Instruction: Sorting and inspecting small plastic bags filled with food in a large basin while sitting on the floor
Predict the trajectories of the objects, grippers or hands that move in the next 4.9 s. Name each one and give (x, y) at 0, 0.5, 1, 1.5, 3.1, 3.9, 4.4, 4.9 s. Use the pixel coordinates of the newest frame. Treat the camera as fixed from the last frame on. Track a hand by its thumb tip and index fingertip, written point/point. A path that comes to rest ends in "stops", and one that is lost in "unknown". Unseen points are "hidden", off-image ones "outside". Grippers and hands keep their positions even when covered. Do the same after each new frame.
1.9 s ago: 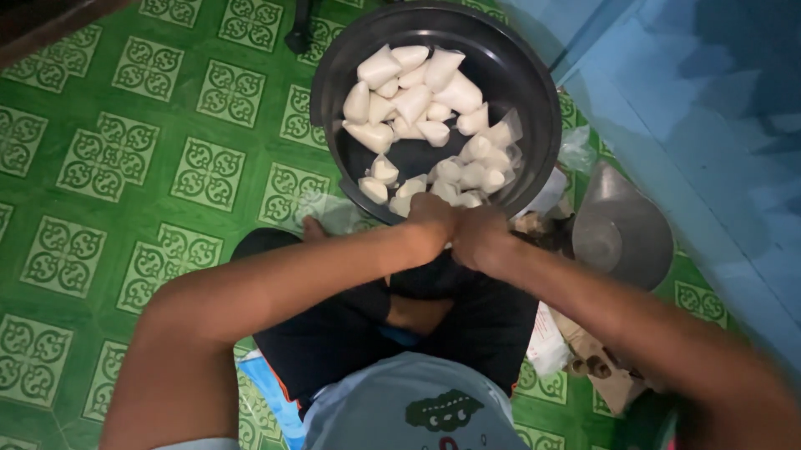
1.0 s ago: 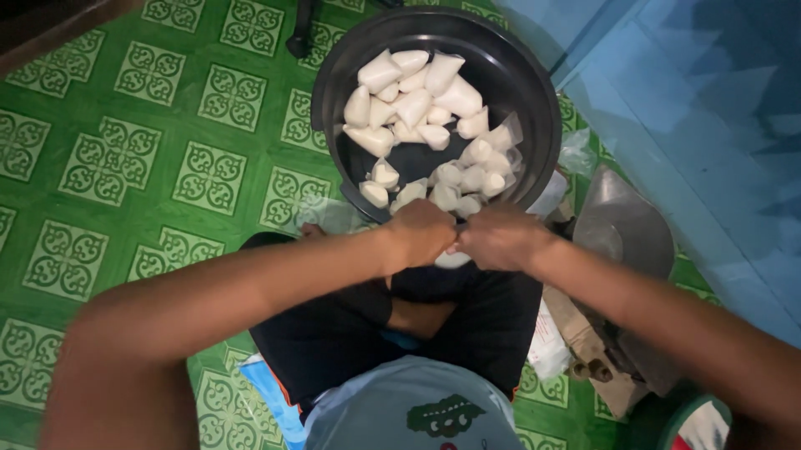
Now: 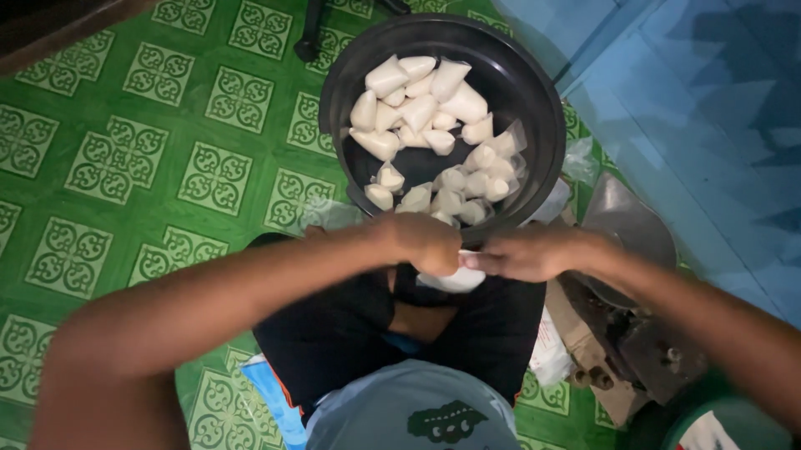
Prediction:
small plastic bag of white food: (456, 276) (467, 282) (459, 262) (456, 248) (591, 381) (482, 272) (458, 221) (450, 226)
left hand: (455, 268)/(432, 271) (448, 263)/(450, 282) (456, 244)/(462, 257) (451, 252)/(446, 253) (533, 354)/(527, 337) (486, 248)/(461, 247) (468, 210)/(450, 221) (443, 223)/(441, 233)
right hand: (468, 266)/(505, 282) (462, 263)/(503, 294) (467, 245)/(478, 261) (465, 247)/(470, 255) (554, 313)/(548, 306) (503, 245)/(538, 259) (481, 205)/(493, 217) (465, 219)/(466, 228)

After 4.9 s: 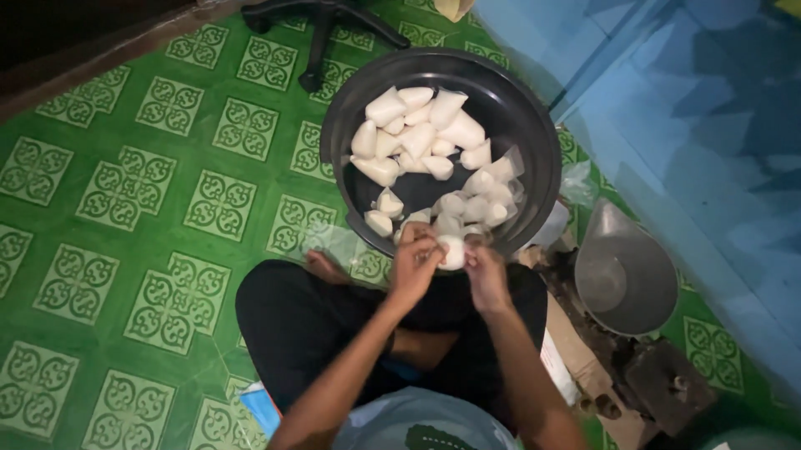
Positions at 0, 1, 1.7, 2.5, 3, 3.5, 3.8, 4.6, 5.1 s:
left hand: (443, 249)/(441, 260) (441, 253)/(439, 248) (439, 251)/(440, 248) (451, 253)/(449, 243) (447, 253)/(444, 241) (446, 252)/(442, 240) (448, 252)/(450, 241) (438, 241)/(434, 245) (442, 244)/(443, 244)
right hand: (465, 245)/(467, 254) (454, 251)/(447, 252) (454, 245)/(457, 233) (453, 247)/(448, 239) (453, 245)/(453, 239) (456, 253)/(453, 251) (453, 261)/(458, 258) (461, 252)/(461, 253) (459, 253)/(458, 251)

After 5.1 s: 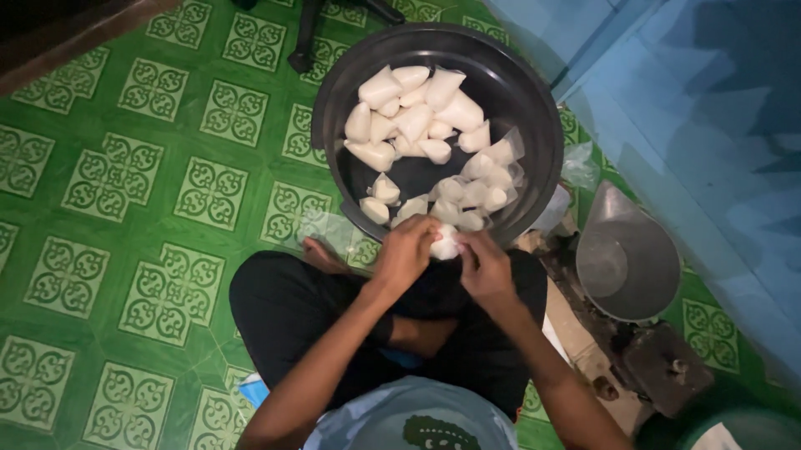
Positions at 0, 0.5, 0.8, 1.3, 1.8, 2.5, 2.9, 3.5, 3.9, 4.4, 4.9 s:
small plastic bag of white food: (444, 244) (442, 241) (444, 250) (451, 249) (442, 251) (443, 258) stops
left hand: (440, 232)/(442, 232) (445, 249)/(443, 240) (448, 245)/(440, 244) (442, 236)/(438, 241) (432, 244)/(430, 247) (445, 249)/(436, 246) (447, 243)/(440, 240) (443, 246)/(435, 239) (441, 244)/(443, 241) (443, 245)/(429, 226) (443, 245)/(439, 235)

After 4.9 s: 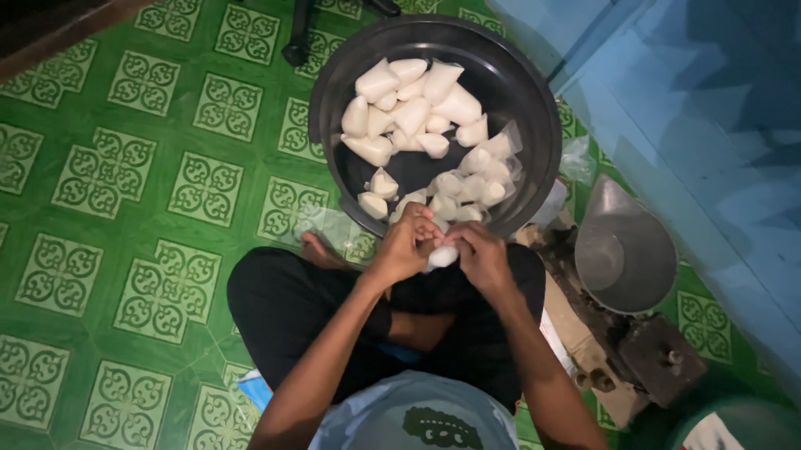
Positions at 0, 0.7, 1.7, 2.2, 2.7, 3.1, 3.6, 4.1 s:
left hand: (444, 240)/(440, 231) (439, 242)/(436, 234) (443, 244)/(442, 240) (441, 242)/(440, 241) (440, 238)/(439, 240) (434, 242)/(435, 241) (441, 248)/(447, 236) (449, 250)/(444, 248)
right hand: (451, 235)/(445, 240) (446, 252)/(452, 254) (448, 243)/(453, 241) (446, 247)/(449, 245) (447, 246)/(450, 250) (455, 243)/(454, 248) (460, 246)/(462, 250) (450, 252)/(456, 252)

